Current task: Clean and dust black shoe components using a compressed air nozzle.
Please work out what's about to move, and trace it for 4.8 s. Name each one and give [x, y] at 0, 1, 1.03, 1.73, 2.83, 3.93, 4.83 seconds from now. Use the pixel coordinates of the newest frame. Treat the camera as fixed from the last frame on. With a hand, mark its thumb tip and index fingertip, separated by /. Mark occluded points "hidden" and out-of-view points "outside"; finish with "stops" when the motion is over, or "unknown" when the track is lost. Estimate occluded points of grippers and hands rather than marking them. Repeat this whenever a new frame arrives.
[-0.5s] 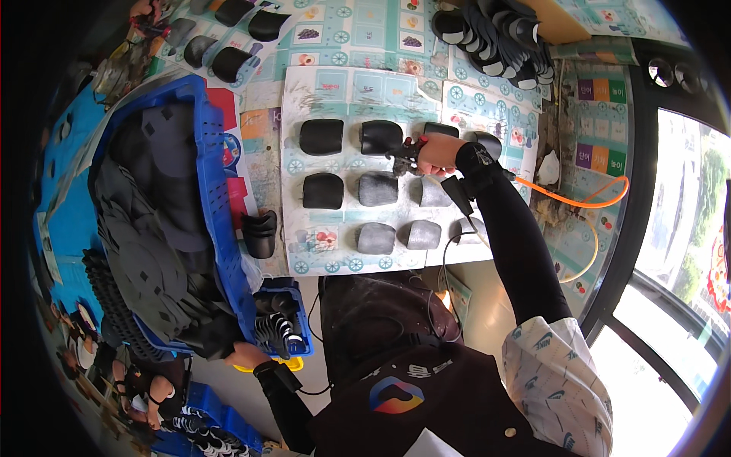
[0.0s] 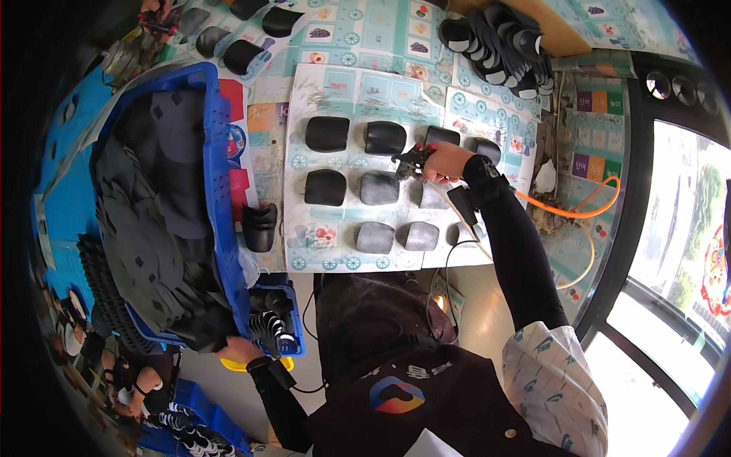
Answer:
compressed air nozzle gun with hose: [412, 162] [404, 164] [407, 163] [399, 168] [421, 173] [412, 185] [500, 231]
left hand: [226, 334]/[222, 343] [228, 333]/[219, 340] [228, 332]/[219, 339] [230, 333]/[219, 341] [229, 333]/[219, 340] [226, 330]/[210, 332] [342, 290]/[305, 274]
right hand: [433, 175]/[430, 169] [420, 178]/[425, 178] [421, 177]/[426, 177] [412, 180]/[420, 182] [431, 186]/[436, 187] [423, 194]/[426, 187] [496, 235]/[499, 227]

